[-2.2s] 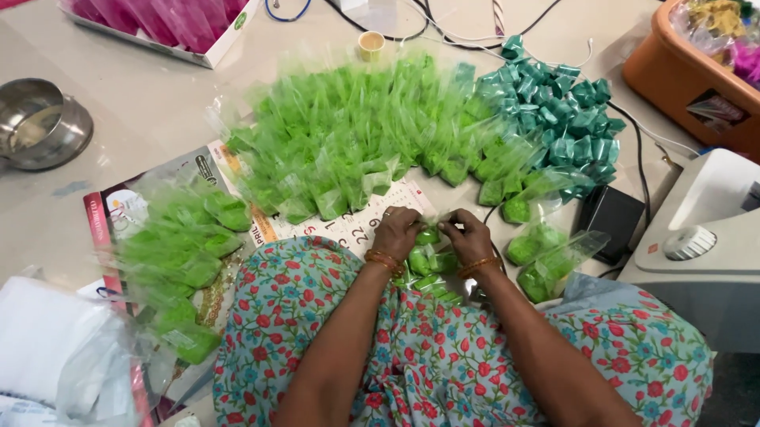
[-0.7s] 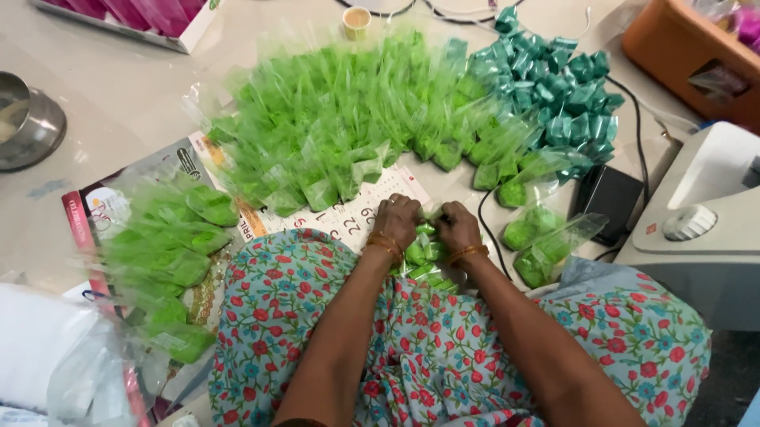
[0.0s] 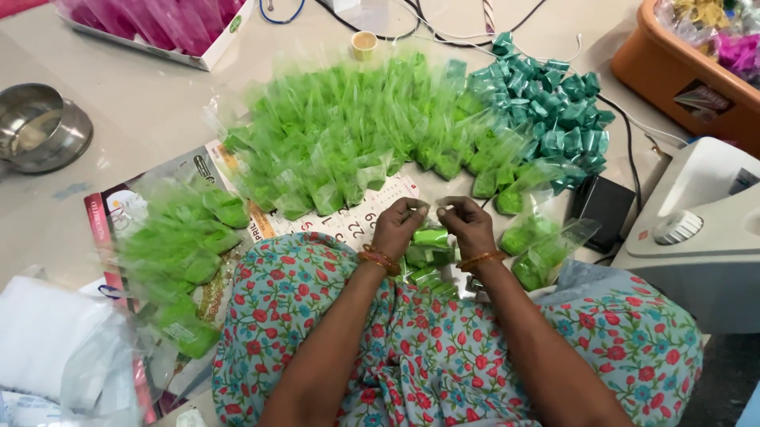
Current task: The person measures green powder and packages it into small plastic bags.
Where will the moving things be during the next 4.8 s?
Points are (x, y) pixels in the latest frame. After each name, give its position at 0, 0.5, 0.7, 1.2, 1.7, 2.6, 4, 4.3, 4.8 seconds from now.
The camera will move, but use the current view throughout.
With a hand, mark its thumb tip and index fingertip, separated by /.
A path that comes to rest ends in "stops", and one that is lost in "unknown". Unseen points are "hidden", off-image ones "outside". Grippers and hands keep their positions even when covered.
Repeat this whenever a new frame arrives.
small clear bag of green powder: (431, 236) (432, 234) (432, 236) (429, 233) (432, 234) (427, 229) stops
metal stapler: (473, 285) (473, 285) (473, 285) (473, 285) (473, 285) (473, 285) hidden hidden (489, 288)
left hand: (424, 210)/(425, 209) (428, 215)/(423, 203) (427, 216)/(425, 207) (422, 209)/(420, 207) (421, 217)/(423, 211) (414, 214)/(418, 209) (419, 227)/(419, 218) (412, 226)/(413, 221) (416, 228)/(414, 225)
right hand: (441, 212)/(442, 204) (450, 212)/(442, 209) (451, 213)/(442, 209) (439, 219)/(441, 203) (441, 219)/(440, 211) (440, 218)/(442, 204) (429, 229)/(431, 223) (425, 230)/(428, 224) (487, 291)/(486, 262)

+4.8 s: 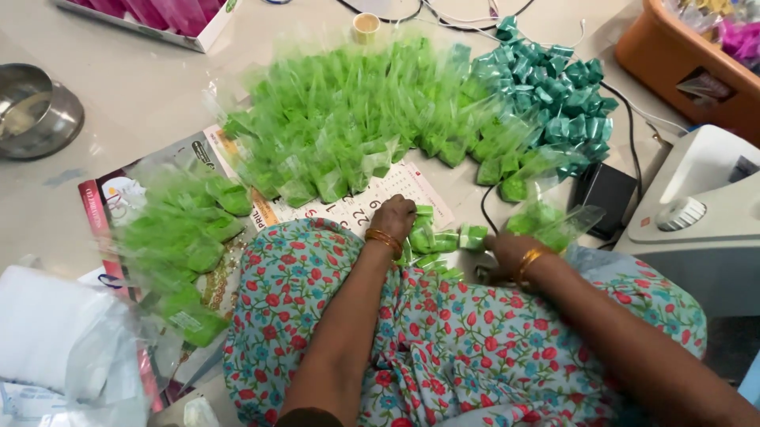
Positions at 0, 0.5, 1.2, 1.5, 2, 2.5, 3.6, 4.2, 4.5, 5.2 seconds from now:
small clear bag of green powder: (422, 216) (424, 214) (435, 214) (437, 212) (438, 220) (416, 220) hidden hidden hidden (391, 222)
small clear bag of green powder: hidden hidden hidden hidden hidden hidden (443, 195) (426, 204) (429, 210) (458, 224)
metal stapler: (489, 274) (483, 275) (501, 197) (462, 210) (451, 213) (476, 236) (492, 276) stops
left hand: (415, 215)/(413, 212) (413, 214)/(413, 211) (426, 218)/(425, 213) (430, 217)/(431, 207) (433, 219)/(437, 213) (408, 215)/(407, 213) (424, 222)/(422, 196) (447, 219)/(435, 180) (426, 192)/(437, 184) (449, 214)/(456, 204)
right hand: (486, 276)/(485, 248) (479, 284)/(478, 258) (520, 192)/(497, 164) (456, 225)/(457, 187) (455, 221)/(451, 201) (467, 252)/(479, 232) (454, 196)/(456, 191) (463, 189)/(477, 162) (467, 190)/(467, 182) (468, 195)/(474, 187)

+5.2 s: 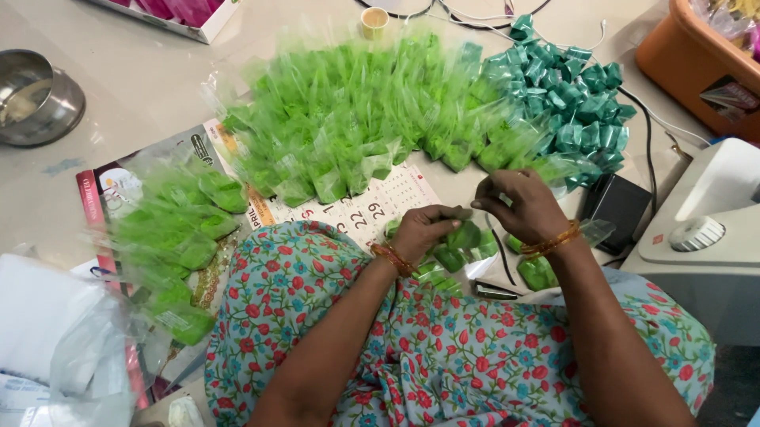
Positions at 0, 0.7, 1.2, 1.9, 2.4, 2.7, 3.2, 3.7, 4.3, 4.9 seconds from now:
small clear bag of green powder: (464, 234) (453, 215) (449, 219) (448, 235) (457, 238) (453, 244) (453, 251) (454, 243) (444, 221) (432, 216)
left hand: (455, 223)/(464, 212) (438, 198)/(445, 193) (428, 190)/(447, 182) (432, 196)/(455, 187) (441, 204)/(459, 199) (445, 205)/(469, 200) (452, 212)/(473, 214) (451, 212)/(466, 210) (435, 198)/(446, 190) (412, 186)/(423, 187)
right hand: (477, 205)/(483, 198) (507, 169)/(514, 170) (475, 203)/(483, 190) (490, 197)/(499, 169) (467, 210)/(477, 186) (513, 179)/(518, 170) (487, 235)/(496, 222) (475, 203)/(486, 196) (453, 210)/(459, 194) (447, 214)/(453, 207)

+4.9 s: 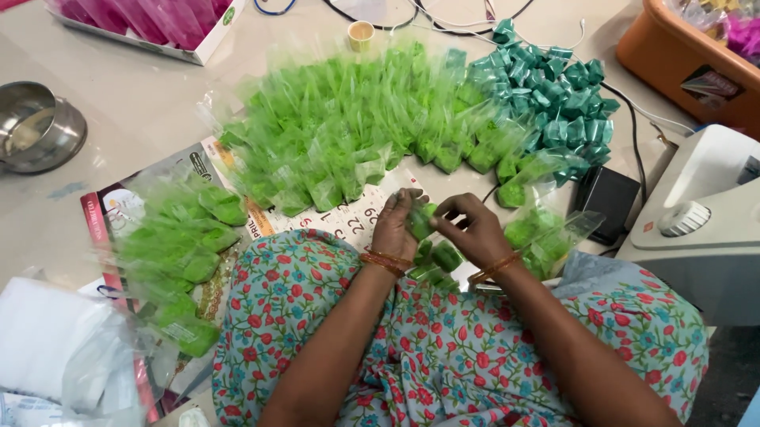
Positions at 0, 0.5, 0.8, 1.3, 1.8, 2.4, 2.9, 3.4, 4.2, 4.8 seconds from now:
small clear bag of green powder: (423, 221) (413, 219) (411, 213) (432, 218) (435, 220) (434, 223) (433, 223) (434, 220) (431, 229) (436, 204)
left hand: (402, 192)/(413, 193) (391, 188)/(399, 190) (404, 194)/(415, 192) (417, 215)/(419, 208) (424, 221)/(423, 214) (423, 221)/(424, 214) (428, 213)/(421, 209) (427, 208)/(422, 205) (426, 211)/(425, 211) (406, 212)/(407, 207)
right hand: (437, 218)/(443, 210) (437, 231)/(433, 223) (471, 219)/(481, 181) (444, 213)/(446, 204) (446, 221)/(447, 210) (441, 220)/(446, 212) (442, 213)/(455, 210) (441, 211)/(453, 210) (438, 214)/(442, 217) (451, 202)/(455, 202)

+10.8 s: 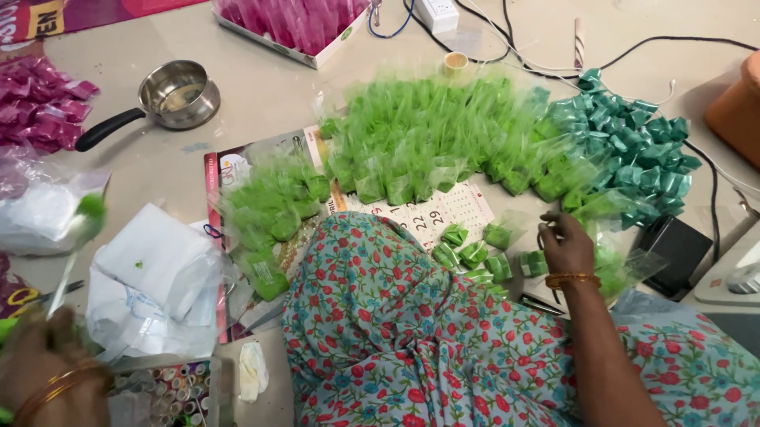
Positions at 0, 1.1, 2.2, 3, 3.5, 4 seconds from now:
metal spoon: (74, 253) (480, 206) (502, 211) (520, 200) (526, 200) (541, 211)
left hand: (60, 317)/(52, 316) (432, 210)/(433, 205) (465, 204)/(466, 198) (497, 186)/(499, 184) (514, 185)/(516, 181) (530, 207)/(535, 204)

